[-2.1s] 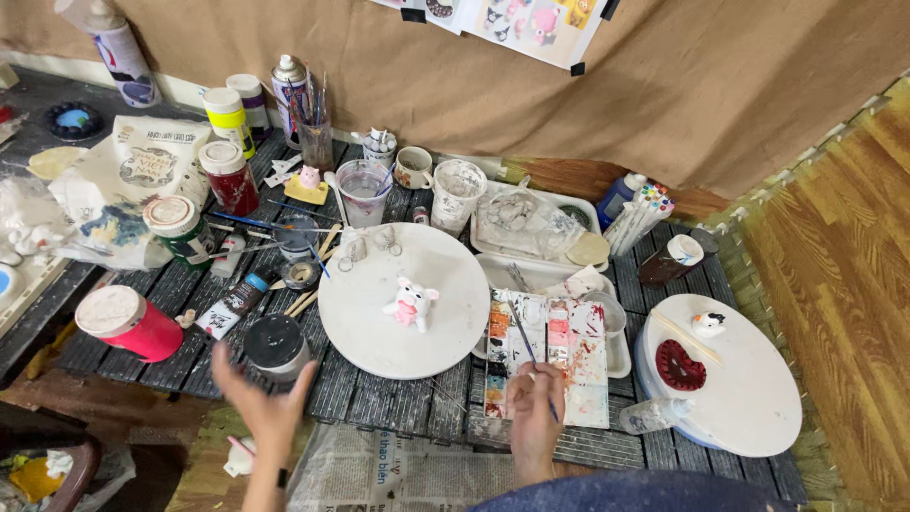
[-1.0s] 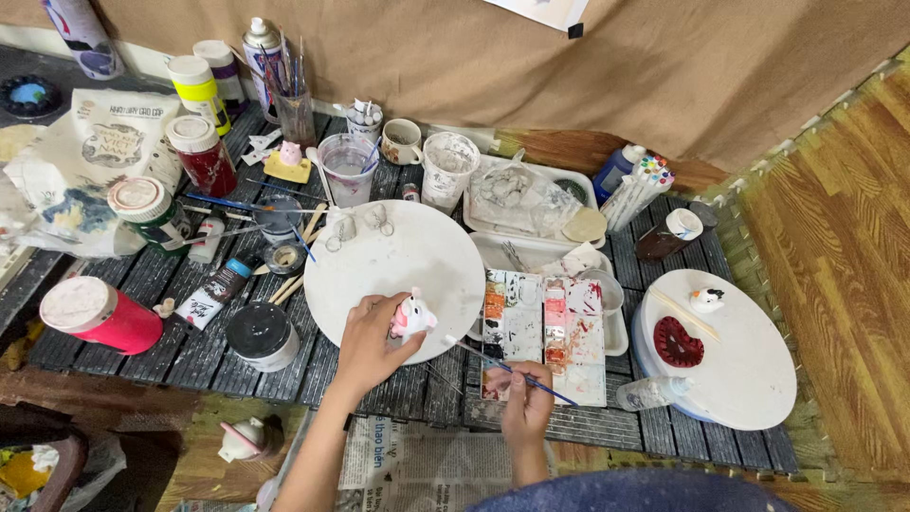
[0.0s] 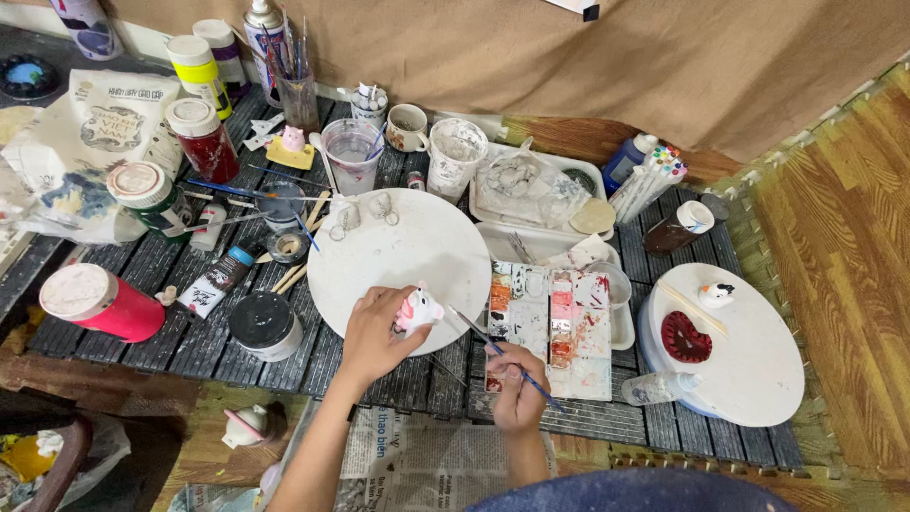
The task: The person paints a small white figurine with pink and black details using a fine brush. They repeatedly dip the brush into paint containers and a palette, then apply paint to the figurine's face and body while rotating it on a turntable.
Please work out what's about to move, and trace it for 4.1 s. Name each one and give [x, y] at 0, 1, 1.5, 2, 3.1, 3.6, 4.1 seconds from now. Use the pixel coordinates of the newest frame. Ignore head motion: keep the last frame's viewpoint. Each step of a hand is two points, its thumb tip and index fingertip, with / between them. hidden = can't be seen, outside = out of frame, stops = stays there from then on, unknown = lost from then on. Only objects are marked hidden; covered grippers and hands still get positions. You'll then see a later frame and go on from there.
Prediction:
white and pink animal figurine: [419, 310] [419, 311] [411, 316] [405, 322] [402, 306] [398, 299] [398, 299]
blue-handled fine paintbrush: [505, 358] [506, 356] [505, 346] [497, 331] [506, 348] [517, 407] [545, 413]
left hand: [426, 331]/[414, 289] [427, 332]/[414, 290] [416, 332]/[412, 300] [404, 332]/[408, 310] [413, 330]/[402, 283] [471, 397]/[460, 373] [546, 480]/[528, 475]
right hand: [513, 366]/[506, 357] [516, 362]/[503, 355] [520, 348]/[512, 339] [516, 331]/[505, 326] [512, 352]/[506, 342] [510, 388]/[511, 391] [533, 444]/[539, 432]

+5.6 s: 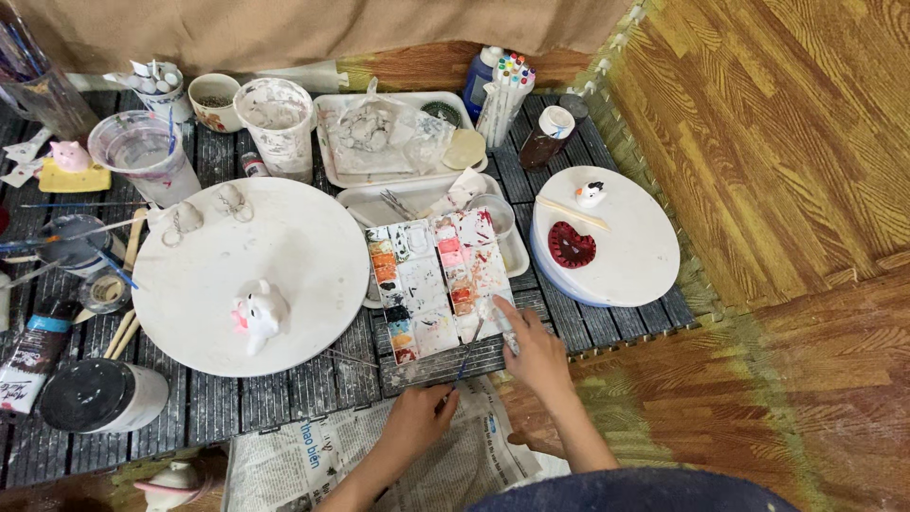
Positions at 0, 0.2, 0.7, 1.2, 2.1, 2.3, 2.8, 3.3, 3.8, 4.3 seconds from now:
right hand: [508, 349]/[499, 296] [502, 349]/[496, 296] [498, 352]/[494, 305] [497, 346]/[500, 299] [503, 343]/[525, 300] [493, 351]/[512, 305] [501, 353]/[499, 300] stops

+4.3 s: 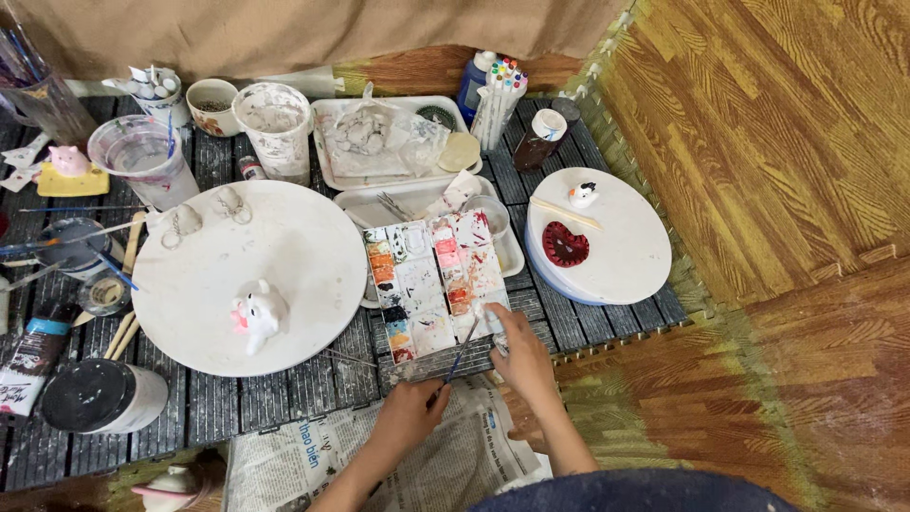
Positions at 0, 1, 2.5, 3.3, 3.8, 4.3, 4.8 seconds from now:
blue-handled fine paintbrush: [455, 363] [454, 362] [528, 333] [530, 354] [526, 349] stops
small clear spray bottle: [496, 330] [554, 307] stops
left hand: [447, 389]/[438, 399] [447, 389]/[440, 392] [401, 381]/[399, 358] stops
right hand: [494, 350]/[490, 303] [536, 315]/[583, 298] [538, 332]/[531, 330] [523, 353]/[520, 343] [519, 344]/[513, 337] [517, 341]/[509, 337] [523, 341]/[517, 335]

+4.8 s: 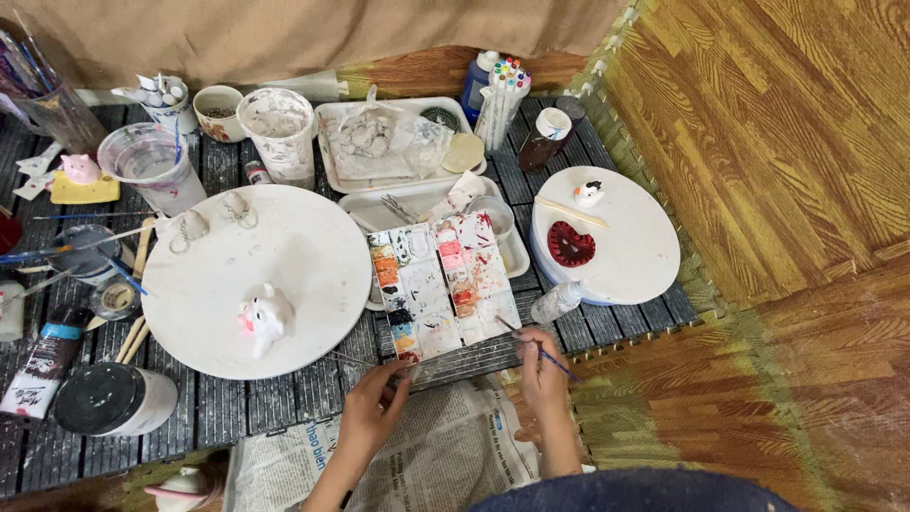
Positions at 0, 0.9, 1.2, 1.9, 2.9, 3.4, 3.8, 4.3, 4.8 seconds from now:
blue-handled fine paintbrush: [536, 347] [531, 349] [528, 340] [528, 345] [444, 333] [393, 347] [400, 314] stops
large round white turntable: [256, 280] [256, 280] [256, 280] [256, 280] [256, 280] [229, 287] [241, 286] stops
left hand: [406, 382]/[405, 359] [405, 382]/[403, 360] [403, 382]/[402, 360] [400, 385]/[399, 363] [276, 368]/[217, 345] [299, 348]/[242, 316] [317, 325]/[270, 293] stops
right hand: [530, 343]/[523, 336] [523, 344]/[517, 342] [525, 339]/[520, 335] [527, 343]/[520, 339] [446, 331]/[438, 330] [380, 341]/[379, 338] [399, 307]/[393, 307] stops

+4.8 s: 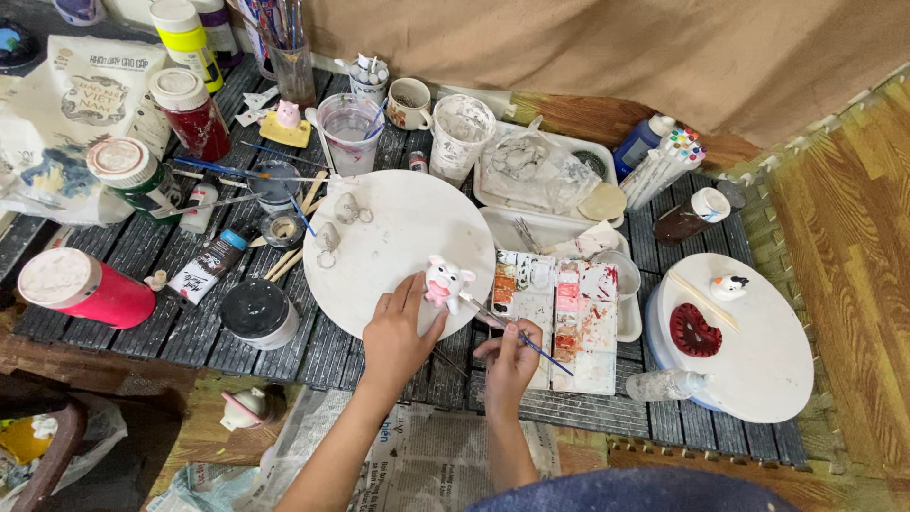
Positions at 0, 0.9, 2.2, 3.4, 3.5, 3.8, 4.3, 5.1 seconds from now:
blue-handled fine paintbrush: [518, 334] [501, 347] [494, 360] [494, 369] [494, 371] [502, 356] [503, 343] [516, 352]
left hand: [442, 312]/[418, 275] [440, 312]/[417, 274] [440, 314]/[418, 275] [434, 316]/[418, 277] [432, 316]/[417, 277] [429, 317]/[421, 284] [423, 305]/[420, 287] [422, 305]/[419, 288]
right hand: [514, 327]/[509, 327] [493, 340]/[494, 328] [486, 347]/[483, 336] [482, 350]/[480, 341] [483, 353]/[480, 343] [497, 349]/[493, 341] [488, 329]/[486, 322] [503, 339]/[499, 335]

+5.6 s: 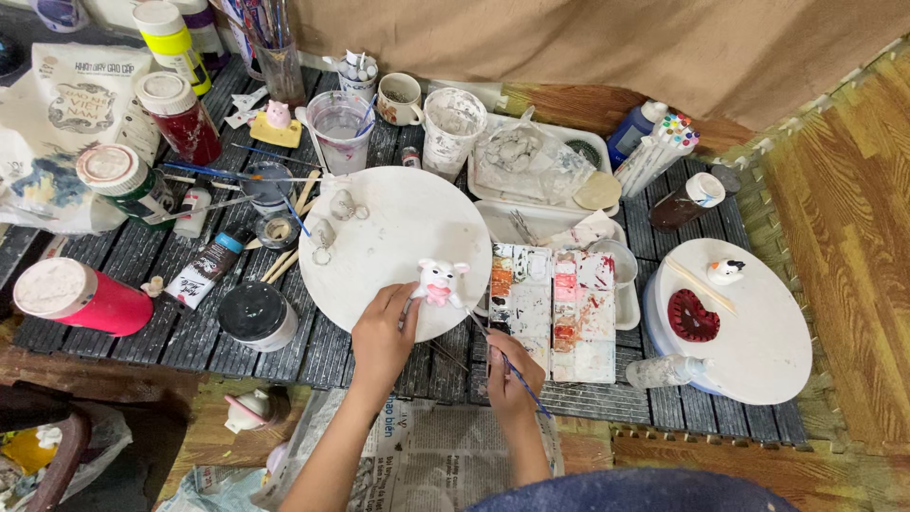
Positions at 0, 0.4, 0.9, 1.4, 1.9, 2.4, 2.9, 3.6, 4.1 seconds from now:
blue-handled fine paintbrush: [508, 361] [504, 366] [505, 363] [512, 361] [503, 356] [500, 329] [507, 346] [493, 353] [471, 363]
left hand: [417, 300]/[413, 285] [417, 300]/[414, 285] [417, 300]/[413, 285] [413, 298]/[406, 286] [383, 289]/[386, 272] [421, 328]/[396, 264] [425, 331]/[396, 267] [426, 335]/[403, 286] [426, 335]/[403, 286]
right hand: [496, 346]/[492, 337] [491, 349]/[486, 340] [491, 350]/[485, 341] [499, 347]/[493, 336] [486, 348]/[481, 341] [486, 322]/[479, 316] [493, 334]/[486, 330] [476, 334]/[479, 331] [455, 341]/[464, 341]

